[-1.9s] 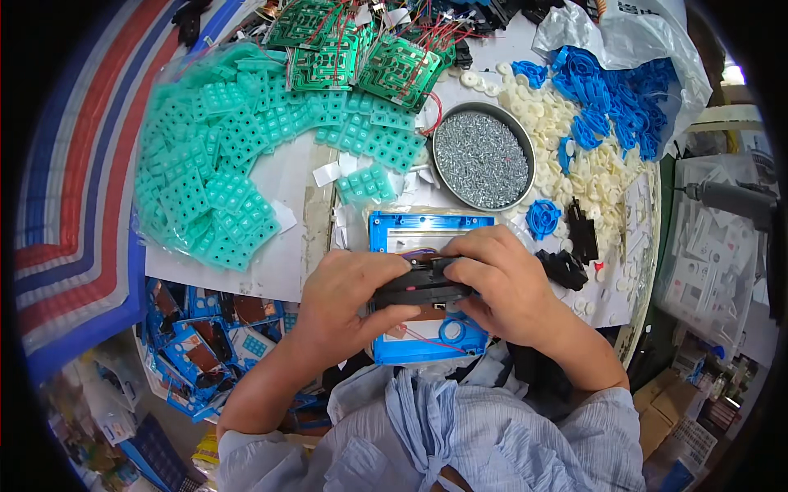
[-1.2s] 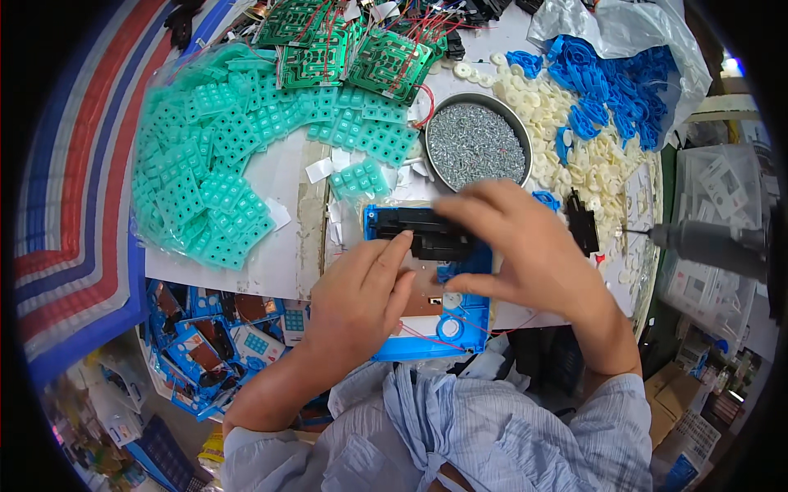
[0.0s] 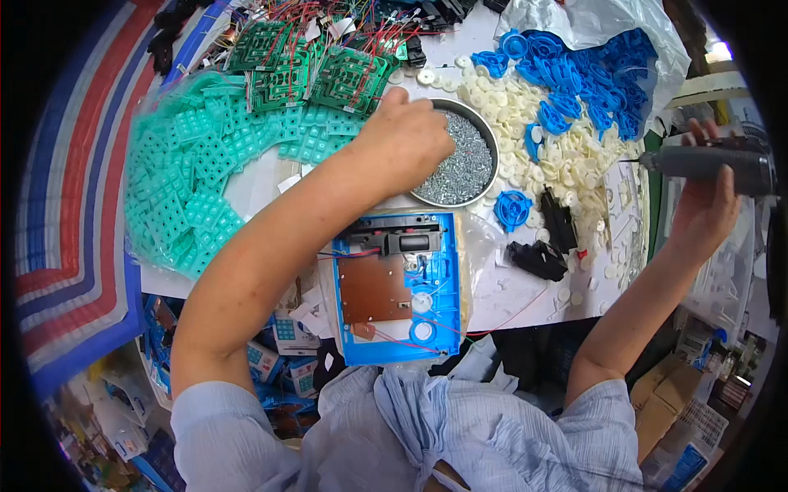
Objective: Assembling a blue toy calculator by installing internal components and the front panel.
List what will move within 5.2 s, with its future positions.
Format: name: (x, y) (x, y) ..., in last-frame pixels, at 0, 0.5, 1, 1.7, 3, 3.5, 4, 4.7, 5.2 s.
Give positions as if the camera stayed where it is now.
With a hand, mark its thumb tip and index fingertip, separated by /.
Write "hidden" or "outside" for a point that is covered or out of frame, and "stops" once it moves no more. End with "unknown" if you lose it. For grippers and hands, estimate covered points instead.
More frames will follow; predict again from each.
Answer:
gray electric screwdriver: (712, 166) (659, 152) (655, 290) (664, 287) (589, 181) (702, 179) (705, 173) stops
left hand: (433, 163)/(432, 154) (454, 153)/(443, 143) (427, 273)/(422, 262) (415, 285)/(420, 275) (411, 246)/(396, 238) (404, 270)/(412, 246) (381, 257)/(396, 220) (383, 283)/(391, 268) (388, 290)/(393, 272)
right hand: (736, 175)/(726, 135) (621, 134)/(589, 68) (604, 355)/(640, 228) (601, 340)/(618, 238) (454, 205)/(478, 161) (661, 190)/(727, 173) (506, 285)/(506, 269) (448, 276)/(434, 261) (443, 286)/(434, 266)

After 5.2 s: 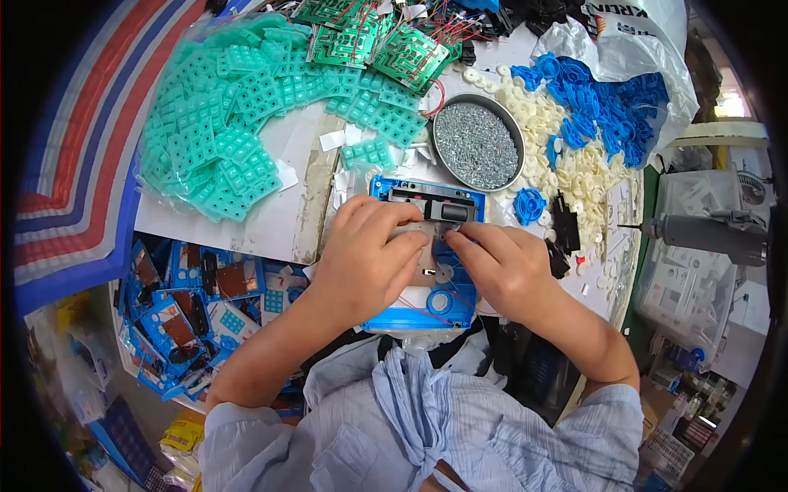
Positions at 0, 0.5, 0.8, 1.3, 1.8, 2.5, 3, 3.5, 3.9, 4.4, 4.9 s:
black plastic motor mechanism: (432, 207) (432, 207) (432, 207) (432, 207) (432, 207) (453, 210) (493, 264) (177, 376) hidden hidden hidden
blue housing with brown circuit board: (426, 261) (426, 261) (426, 261) (426, 261) (426, 261) (427, 264) (474, 285) (199, 365) (193, 389) hidden hidden
left hand: (409, 259)/(420, 240) (411, 256)/(419, 242) (411, 255)/(418, 241) (411, 254)/(417, 242) (408, 254)/(419, 239) (424, 228)/(439, 199) (429, 283)/(464, 219) (185, 374)/(172, 372) (200, 356)/(167, 349) (430, 287)/(443, 261) (447, 288)/(452, 259)
right hand: (463, 262)/(459, 240) (451, 246)/(452, 239) (449, 242)/(453, 241) (456, 255)/(449, 240) (473, 268)/(453, 246) (477, 271)/(446, 245) (602, 289)/(604, 269) (598, 262)/(596, 239) (622, 284)/(625, 262) (673, 273)/(684, 247) (549, 27)/(554, 8)

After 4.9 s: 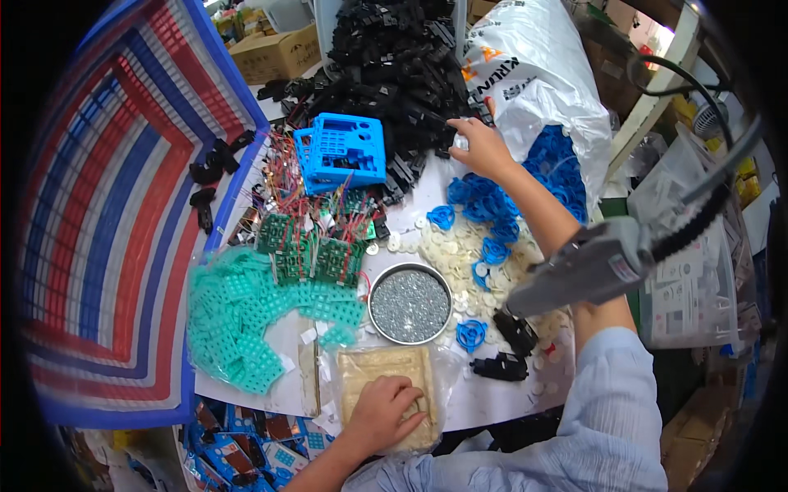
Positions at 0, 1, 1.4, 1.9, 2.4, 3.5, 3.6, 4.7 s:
blue plastic ring part: hidden hidden hidden (614, 335) (413, 418) (408, 401) stops
white printed front panel: (581, 287) (581, 287) (581, 287) (581, 287) (581, 287) (581, 287) (581, 287) (642, 313)
white plastic sack: (536, 80) (542, 87) (541, 110) stops
left hand: (423, 414)/(420, 393) (345, 201)/(342, 198) (340, 362)/(337, 354) (420, 420)/(429, 400) (403, 423)/(401, 392) (384, 442)/(388, 412) (385, 441)/(389, 412) (328, 125)/(319, 129)
right hand: (452, 147)/(450, 122) (490, 152)/(486, 145) (465, 186)/(454, 179) (600, 344)/(611, 338) (426, 412)/(431, 404) (725, 286)/(723, 271) (709, 284)/(707, 270) (668, 304)/(658, 298)

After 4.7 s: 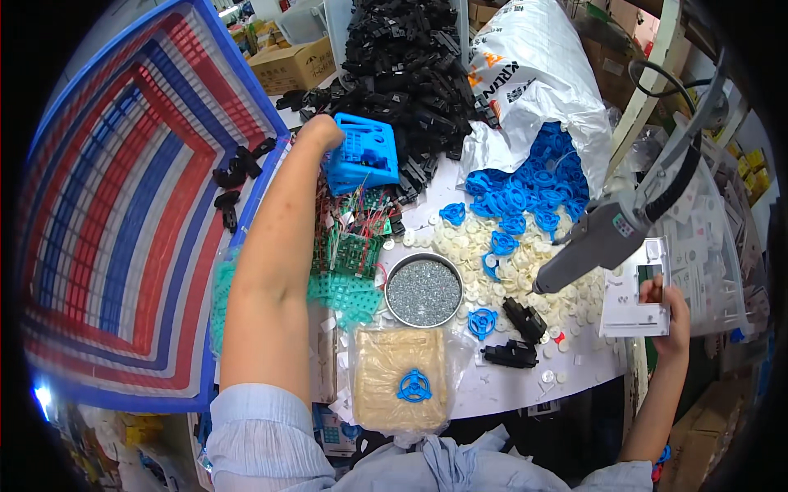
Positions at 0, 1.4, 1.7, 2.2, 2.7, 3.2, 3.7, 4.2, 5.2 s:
white printed front panel: (635, 289) (367, 399) (372, 403) (365, 407) (366, 411) (364, 396) (385, 396) (376, 374) (399, 422)
blue calculator housing frame: (362, 150) (394, 380) (399, 379) (387, 382) (377, 390) (366, 373) (381, 371) (378, 358) (404, 424)
left hand: (334, 135)/(325, 138) (348, 415)/(320, 356) (351, 417)/(330, 361) (354, 419)/(334, 370) (327, 416)/(319, 385) (326, 418)/(312, 379) (323, 382)/(335, 357) (328, 380)/(341, 363) (351, 375)/(366, 375)
right hand: (666, 284)/(655, 280) (407, 426)/(401, 365) (408, 427)/(404, 364) (398, 437)/(394, 371) (399, 429)/(381, 381) (405, 385)/(408, 373) (417, 388)/(429, 378) (415, 365)/(417, 353) (443, 411)/(437, 377)

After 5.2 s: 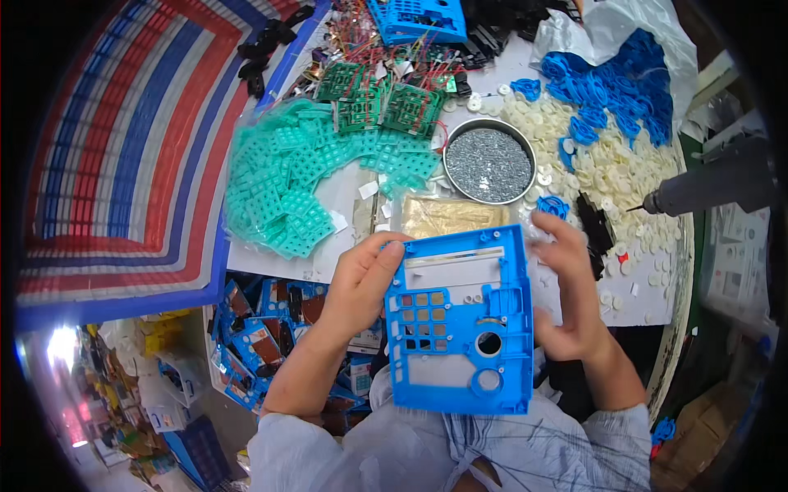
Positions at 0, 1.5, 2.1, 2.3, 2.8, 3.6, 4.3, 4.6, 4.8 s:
white printed front panel: (453, 317) (448, 251) stops
blue calculator housing frame: (459, 320) (450, 258) stops
small white plastic gear: hidden hidden hidden hidden hidden (482, 300) (467, 313) (471, 314) (473, 306)
left hand: (405, 248)/(421, 251) (445, 302)/(459, 272) (419, 332)/(433, 318) (418, 336)/(430, 326) (391, 327)/(393, 314) (415, 294)/(396, 301) (463, 331)/(458, 319) (450, 332)/(447, 316) (445, 322)/(453, 305)
right hand: (517, 310)/(522, 263) (504, 230)/(511, 203) (556, 175)/(561, 169) (555, 167)/(557, 158) (555, 204)/(554, 185) (489, 298)/(488, 291) (475, 319)/(479, 309) (478, 319)/(490, 317) (474, 306)/(490, 310)

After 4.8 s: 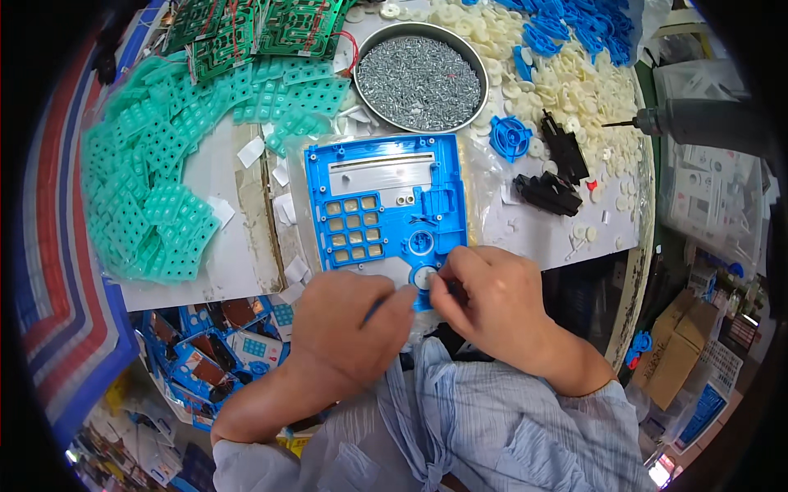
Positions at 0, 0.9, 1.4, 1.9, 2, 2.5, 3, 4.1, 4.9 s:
gray electric screwdriver: (714, 122) (714, 122) (714, 122) (714, 122) (714, 122) (714, 122) (714, 122) hidden (757, 194)
blue calculator housing frame: (388, 224) (388, 224) (388, 224) (388, 224) (388, 224) (388, 224) (388, 222) (419, 230) (419, 230)
small white plastic gear: (432, 280) (421, 249) (420, 251) (420, 244) (420, 244) (422, 243) (421, 244) (429, 241) (429, 241)
left hand: (402, 314)/(408, 290) (397, 312)/(417, 287) (392, 303)/(410, 276) (395, 300)/(407, 277) (395, 301)/(407, 278) (400, 305)/(414, 276) (425, 319)/(420, 257) (412, 134)/(409, 104) (450, 186)/(431, 177)
right hand: (434, 280)/(456, 281) (431, 247)/(454, 250) (434, 261)/(442, 252) (435, 249)/(446, 236) (435, 250)/(447, 237) (439, 239)/(448, 227) (551, 219)/(559, 204) unknown

